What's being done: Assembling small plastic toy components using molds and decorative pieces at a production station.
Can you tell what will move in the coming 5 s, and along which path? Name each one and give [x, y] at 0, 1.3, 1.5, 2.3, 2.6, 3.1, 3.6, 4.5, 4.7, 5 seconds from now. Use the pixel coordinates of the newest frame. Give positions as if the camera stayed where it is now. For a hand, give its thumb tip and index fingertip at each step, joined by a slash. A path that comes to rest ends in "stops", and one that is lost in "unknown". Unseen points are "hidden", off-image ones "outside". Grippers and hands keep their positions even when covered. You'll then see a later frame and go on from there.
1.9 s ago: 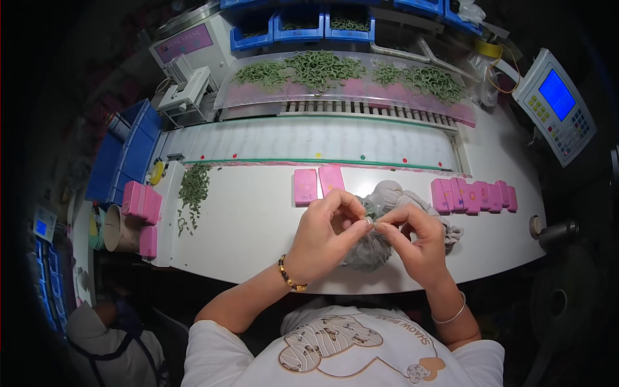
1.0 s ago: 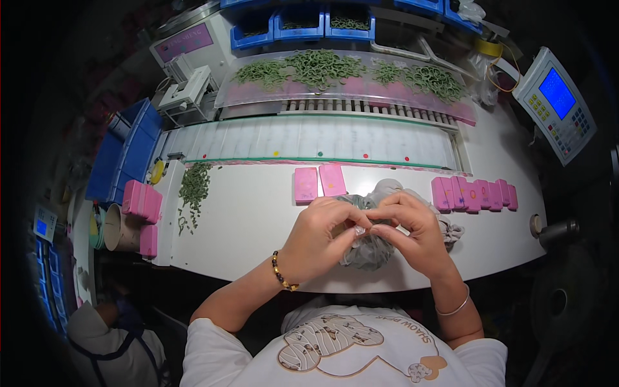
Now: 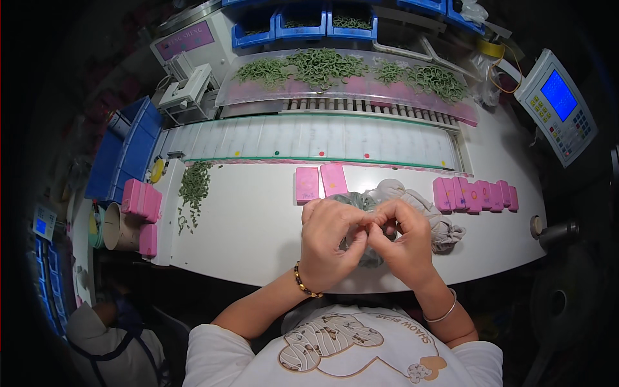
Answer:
clear plastic bag of green parts: [366, 234] [366, 241] [365, 240] [365, 239] [363, 237] [359, 234] [359, 234] [495, 277] [506, 314] [449, 359]
left hand: [361, 231]/[367, 224] [356, 226]/[355, 218] [356, 221]/[356, 212] [352, 229]/[355, 225] [351, 229]/[355, 225] [345, 234]/[347, 233] [341, 236]/[341, 233] outside unknown
right hand: [370, 229]/[377, 225] [372, 229]/[375, 224] [370, 224]/[370, 223] [367, 229]/[369, 227] [368, 228]/[370, 225] [373, 230]/[376, 229] [376, 227]/[379, 224] [518, 291]/[517, 290] [512, 332]/[510, 333] [458, 364]/[455, 363]

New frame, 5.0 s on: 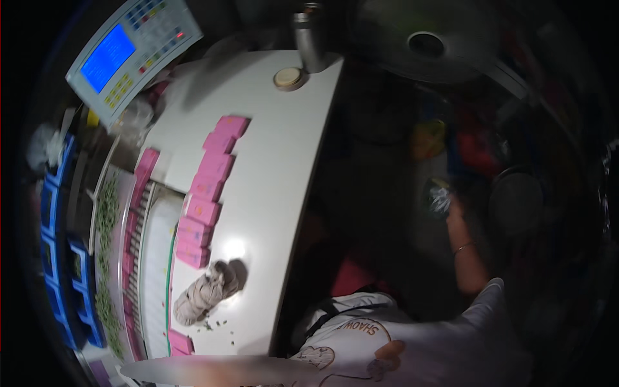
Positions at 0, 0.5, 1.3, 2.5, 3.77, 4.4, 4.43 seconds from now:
clear plastic bag of green parts: [438, 198] [426, 178] [407, 150] [434, 156] [397, 144] [406, 126] [406, 126]
right hand: [449, 189]/[446, 191] [429, 244]/[428, 247] [396, 211]/[396, 213] [417, 211]/[417, 211] [394, 217]/[392, 214] [413, 219]/[412, 218] [416, 225]/[414, 224]

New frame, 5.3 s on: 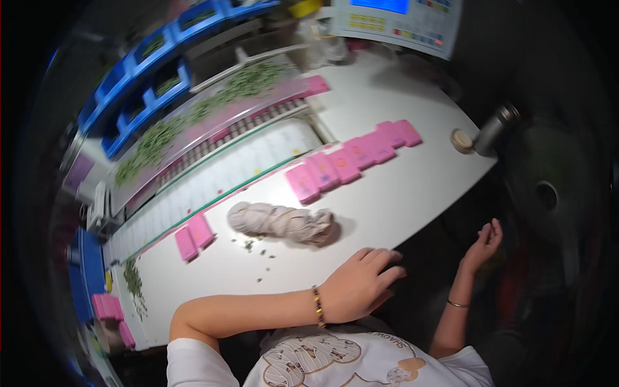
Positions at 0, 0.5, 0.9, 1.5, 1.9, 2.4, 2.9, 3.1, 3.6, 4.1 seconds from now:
grey knotted cloth pouch: [280, 223] [260, 220] [279, 220] [273, 230] stops
pink rubber mold with yellow mark: [201, 230] [201, 230] [209, 224] [250, 248] [235, 242] [204, 236] [204, 250] [209, 252] [229, 240] [225, 235]
left hand: [387, 297]/[401, 275] [202, 248]/[187, 227] [221, 241]/[201, 205] [256, 271]/[231, 236] [243, 265]/[227, 212] [179, 219]/[206, 209] [192, 221]/[195, 232] [200, 223]/[202, 231] [207, 216]/[209, 212] [204, 208]/[218, 218]
right hand: [488, 225]/[493, 220] [268, 222]/[254, 199] [279, 228]/[262, 194] [255, 248]/[248, 219] [246, 255]/[223, 226] [215, 262]/[207, 240] [210, 243]/[198, 229] [211, 241]/[196, 230] [221, 241]/[215, 235] [229, 252]/[215, 249]

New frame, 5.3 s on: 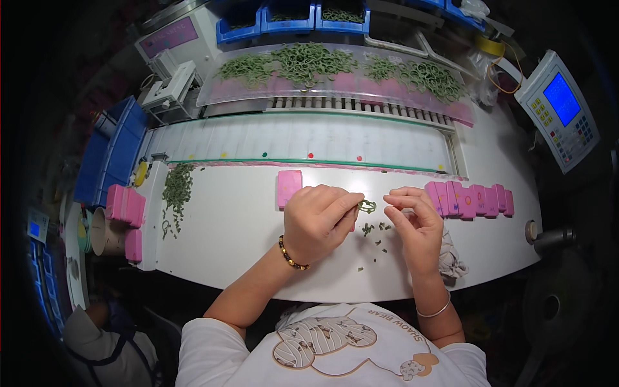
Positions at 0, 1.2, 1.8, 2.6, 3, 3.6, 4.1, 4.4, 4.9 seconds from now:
grey knotted cloth pouch: [445, 250] [416, 230] [416, 224] [389, 233] [388, 235] [441, 232] stops
pink rubber mold with yellow mark: hidden [195, 145] [351, 221] [353, 226] [349, 221] [360, 228] [379, 232] [380, 227] [384, 243]
left hand: [348, 205]/[359, 197] [178, 115]/[195, 123] [354, 182]/[364, 195] [348, 190]/[352, 183] [336, 183]/[340, 178] [349, 186]/[351, 193] [370, 225]/[367, 214] [372, 232]/[369, 215] [372, 255]/[373, 233]
right hand: [389, 210]/[388, 196] [420, 216]/[423, 199] [431, 236]/[420, 200] [391, 258]/[368, 236] [379, 257]/[359, 238] [369, 262]/[364, 252] [386, 245]/[379, 241] [382, 231]/[392, 209] [376, 261]/[387, 233]

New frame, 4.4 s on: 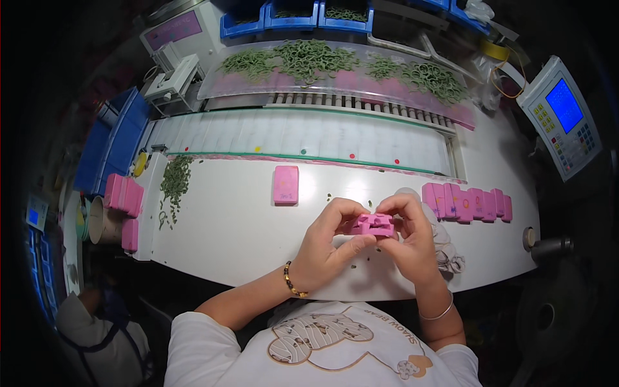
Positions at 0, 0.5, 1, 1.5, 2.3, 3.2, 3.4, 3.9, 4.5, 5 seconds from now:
pink rubber mold with yellow mark: [372, 225] [375, 241] [353, 199] [370, 211] [305, 126] [266, 120] stops
pink rubber mold with blue writing: [285, 185] [285, 185] [285, 185] [285, 185] [285, 185] [284, 183] [289, 185] [328, 184] [387, 224] [343, 202]
left hand: [366, 230]/[363, 213] [364, 253]/[367, 231] [356, 223]/[340, 193] [367, 235]/[361, 217] [318, 140]/[299, 130] [284, 194]/[273, 177] [288, 196]/[281, 180] [331, 199]/[320, 171] [379, 245]/[396, 192] [337, 162]/[347, 179]
right hand: [376, 230]/[387, 209] [369, 260]/[381, 232] [385, 210]/[376, 184] [373, 209]/[369, 200] [383, 213]/[385, 182] [571, 153]/[576, 162] [567, 149]/[574, 158] [555, 168]/[565, 168] [391, 242]/[393, 206] [336, 251]/[337, 230]

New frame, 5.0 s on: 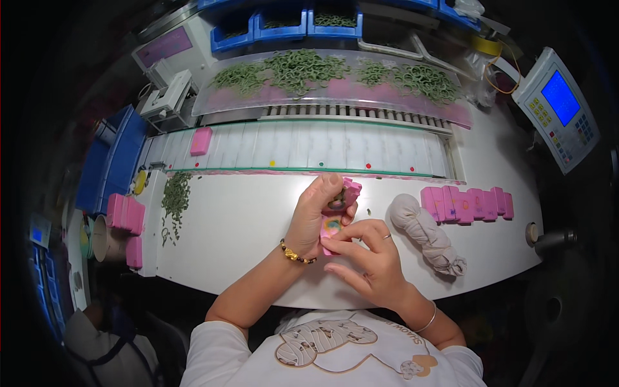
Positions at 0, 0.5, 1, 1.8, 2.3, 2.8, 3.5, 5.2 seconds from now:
pink rubber mold with blue writing: [338, 215] [346, 237] [344, 230] [351, 259] [355, 250] [352, 254] [348, 260] [357, 222]
green molded ring: [338, 201] [346, 229] [343, 223] [385, 208] [374, 205] [376, 210] [386, 213] hidden
left hand: [331, 174]/[342, 190] [346, 195]/[349, 204] [337, 193]/[342, 189] [373, 217]/[376, 223] [369, 218]/[370, 215] [358, 213]/[365, 206] [373, 225]/[378, 231] [340, 173]/[371, 205]
right hand: [335, 262]/[334, 242] [358, 224]/[363, 209] [350, 231]/[353, 222] [386, 232]/[388, 229] [376, 225]/[379, 224] [392, 216]/[395, 201] [386, 210]/[381, 198] [376, 265]/[369, 249]

